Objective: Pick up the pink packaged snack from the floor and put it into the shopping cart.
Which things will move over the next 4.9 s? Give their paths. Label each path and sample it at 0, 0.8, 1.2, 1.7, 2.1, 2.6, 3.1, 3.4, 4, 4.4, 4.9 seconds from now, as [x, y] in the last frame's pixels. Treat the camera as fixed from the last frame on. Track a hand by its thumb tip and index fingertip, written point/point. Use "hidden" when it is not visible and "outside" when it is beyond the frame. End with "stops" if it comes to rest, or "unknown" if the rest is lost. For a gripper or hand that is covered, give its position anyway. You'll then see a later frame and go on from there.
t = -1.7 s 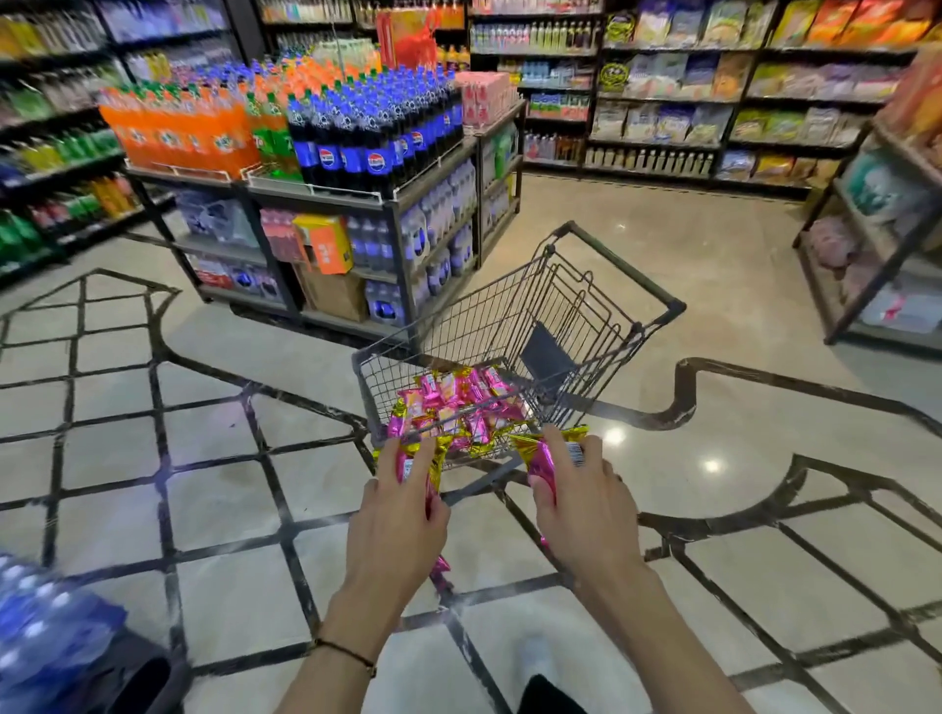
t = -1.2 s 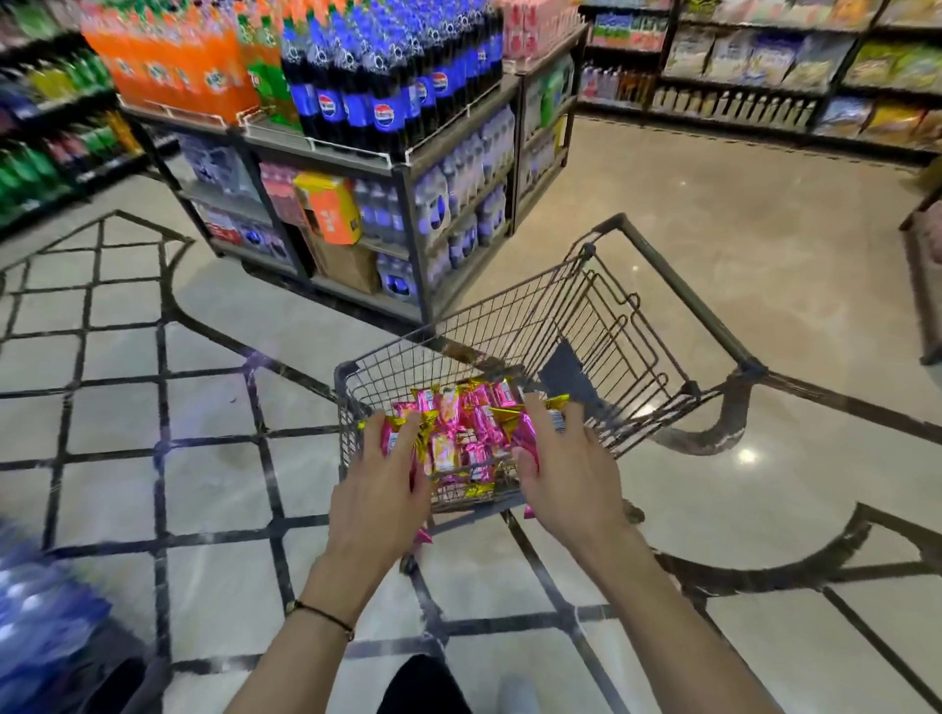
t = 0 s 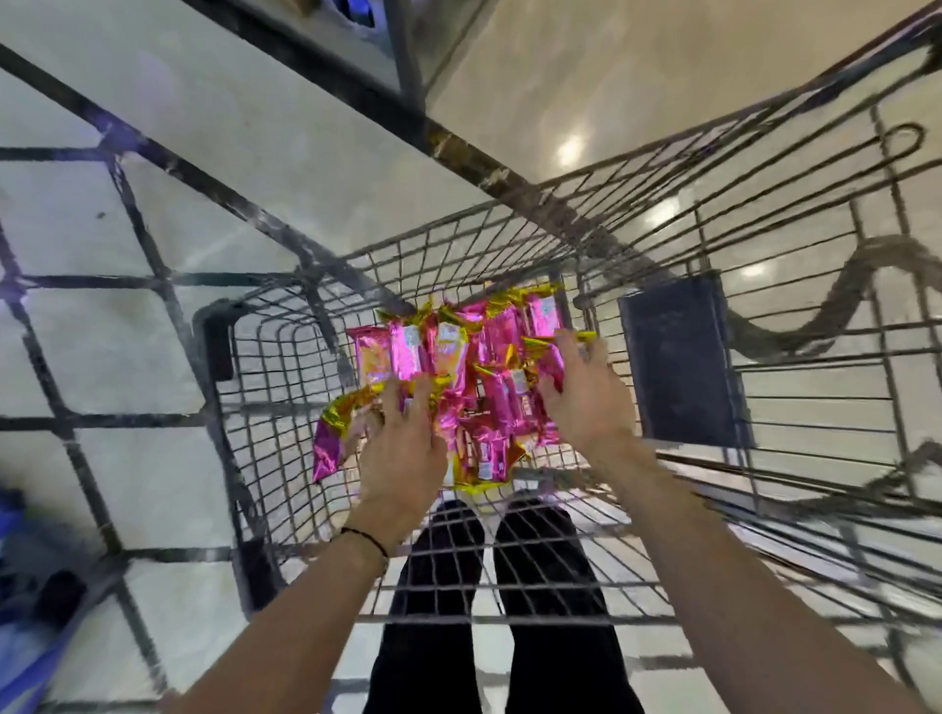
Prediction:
pink and gold snack packet: [408, 434] hidden hidden [383, 519] [383, 519] hidden hidden hidden hidden hidden hidden
pink and gold snack packet: [562, 386] [558, 406] [558, 406] [558, 406] [558, 406] hidden hidden hidden hidden hidden hidden
left hand: [433, 434]/[425, 377] [447, 417]/[425, 371] [465, 427]/[448, 370] [261, 599]/[239, 458] outside unknown
right hand: [544, 376]/[559, 336] [559, 343]/[569, 296] [572, 366]/[575, 310] [580, 494]/[586, 345] outside/[379, 606] unknown

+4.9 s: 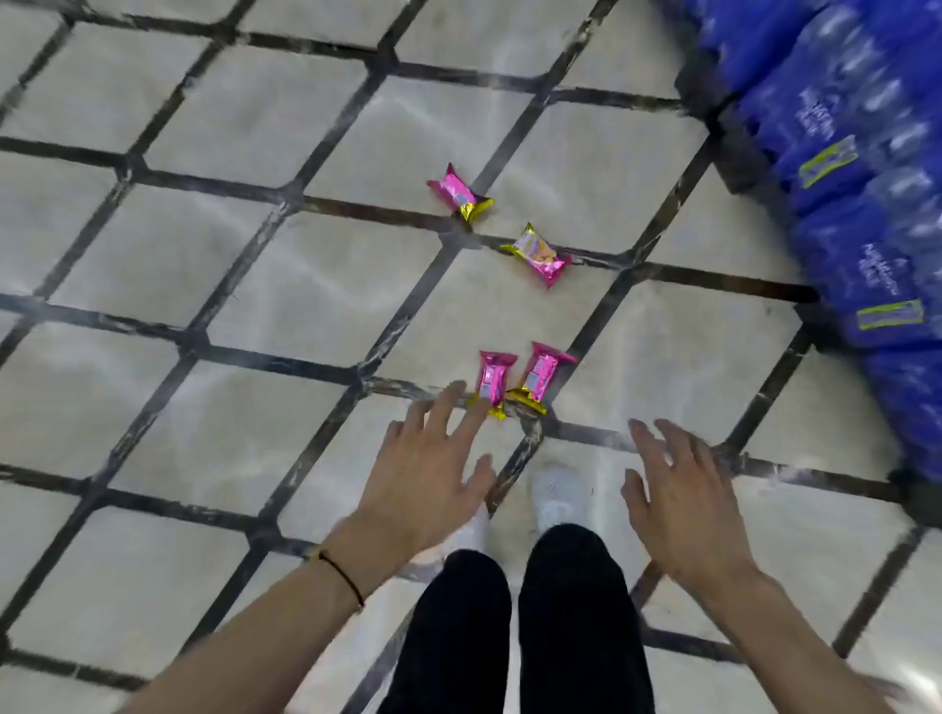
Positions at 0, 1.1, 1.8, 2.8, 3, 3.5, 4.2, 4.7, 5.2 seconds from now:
pink and gold snack packet: [492, 383] [494, 381] [466, 353] hidden hidden hidden hidden hidden hidden
pink and gold snack packet: [540, 377] [544, 376] [594, 354] hidden hidden hidden hidden hidden hidden
left hand: [485, 460]/[483, 406] [499, 378]/[492, 355] [479, 339]/[468, 321] unknown
right hand: [635, 490]/[637, 436] [531, 377]/[542, 349] [580, 359]/[591, 315] unknown

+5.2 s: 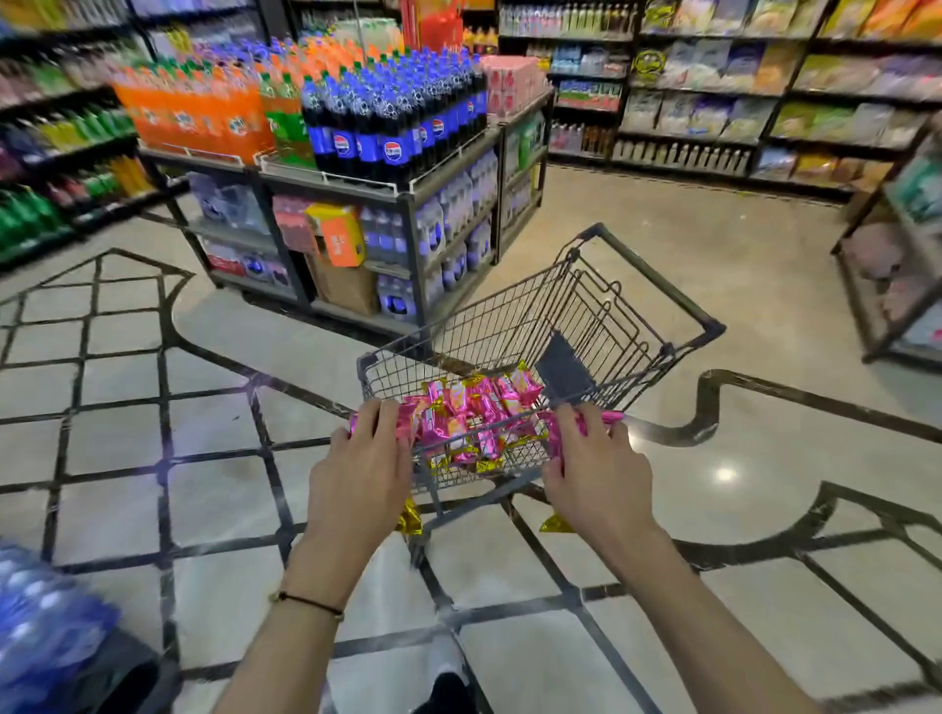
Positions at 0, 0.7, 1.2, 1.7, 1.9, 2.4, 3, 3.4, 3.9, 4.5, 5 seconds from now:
pink and gold snack packet: [389, 464] [425, 325] [463, 331] [466, 390] [469, 402] [471, 401] [471, 405] [471, 405] [471, 405] hidden hidden
pink and gold snack packet: [577, 464] [524, 335] [521, 325] [515, 368] [511, 376] [508, 378] [503, 373] [503, 373] hidden hidden hidden
left hand: [405, 437]/[394, 412] [436, 315]/[429, 305] [468, 319]/[458, 316] [471, 382]/[460, 375] [476, 393]/[465, 384] [480, 394]/[465, 388] [455, 334]/[445, 332] [424, 297]/[409, 290] [391, 314]/[357, 311] [340, 558]/[289, 604] outside
right hand: [551, 460]/[560, 413] [507, 337]/[516, 315] [509, 324]/[506, 307] [503, 371]/[500, 359] [501, 379]/[497, 366] [496, 380]/[495, 365] [496, 332]/[496, 325] [476, 286]/[476, 277] [450, 289]/[435, 275] [377, 437]/[342, 438] outside

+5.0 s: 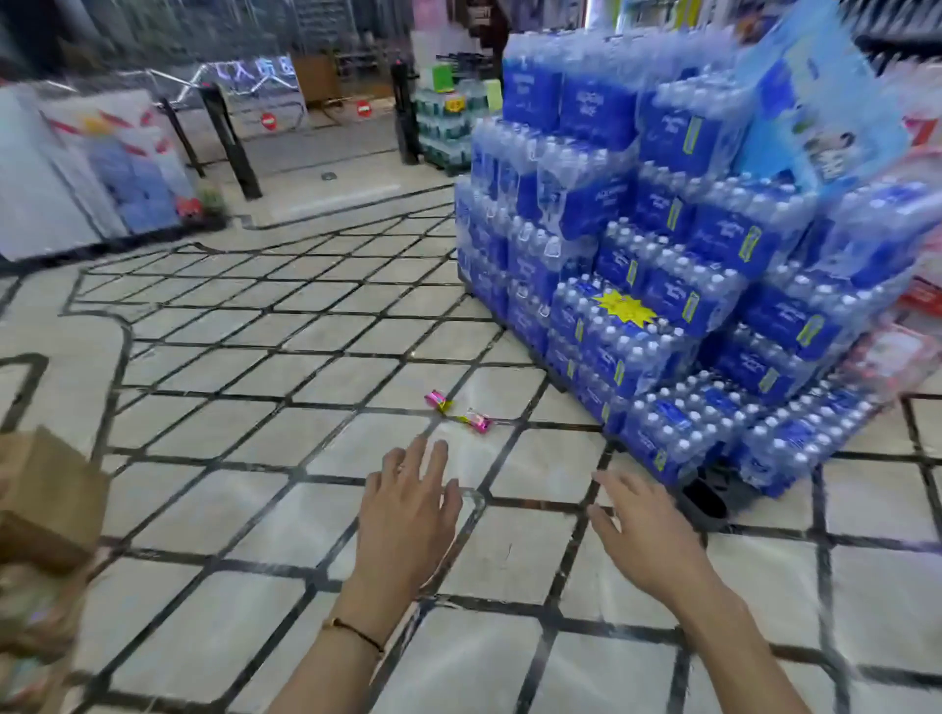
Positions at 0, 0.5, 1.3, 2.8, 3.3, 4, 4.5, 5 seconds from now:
pink and gold snack packet: [439, 402] [439, 402] [439, 402] [439, 399] [438, 399] [411, 276] [416, 201] [445, 185]
pink and gold snack packet: [474, 421] [474, 421] [474, 421] [471, 421] [468, 397] [459, 261] [475, 194] [496, 187]
left hand: [450, 486]/[437, 457] [412, 389]/[406, 381] [411, 285]/[404, 283] [443, 392]/[430, 389] [441, 396]/[437, 386] [413, 271]/[414, 261] [420, 195]/[420, 181] [448, 179]/[452, 163]
right hand: [593, 501]/[593, 471] [498, 389]/[500, 376] [460, 286]/[463, 279] [469, 426]/[464, 413] [463, 400]/[462, 391] [452, 262]/[455, 252] [468, 193]/[475, 183] [490, 183]/[502, 171]

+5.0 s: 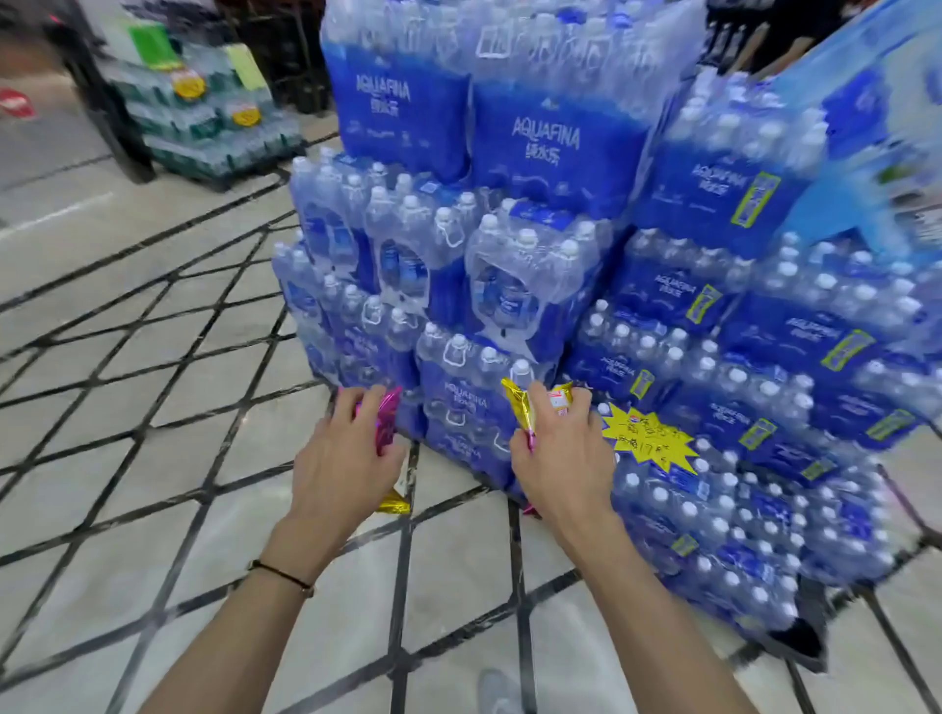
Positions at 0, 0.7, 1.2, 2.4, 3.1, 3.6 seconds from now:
pink and gold snack packet: [383, 445] [806, 619] hidden hidden hidden hidden
pink and gold snack packet: [540, 437] outside hidden hidden hidden hidden
left hand: [397, 441]/[387, 388] [842, 665]/[900, 589] unknown
right hand: [522, 433]/[536, 387] outside unknown

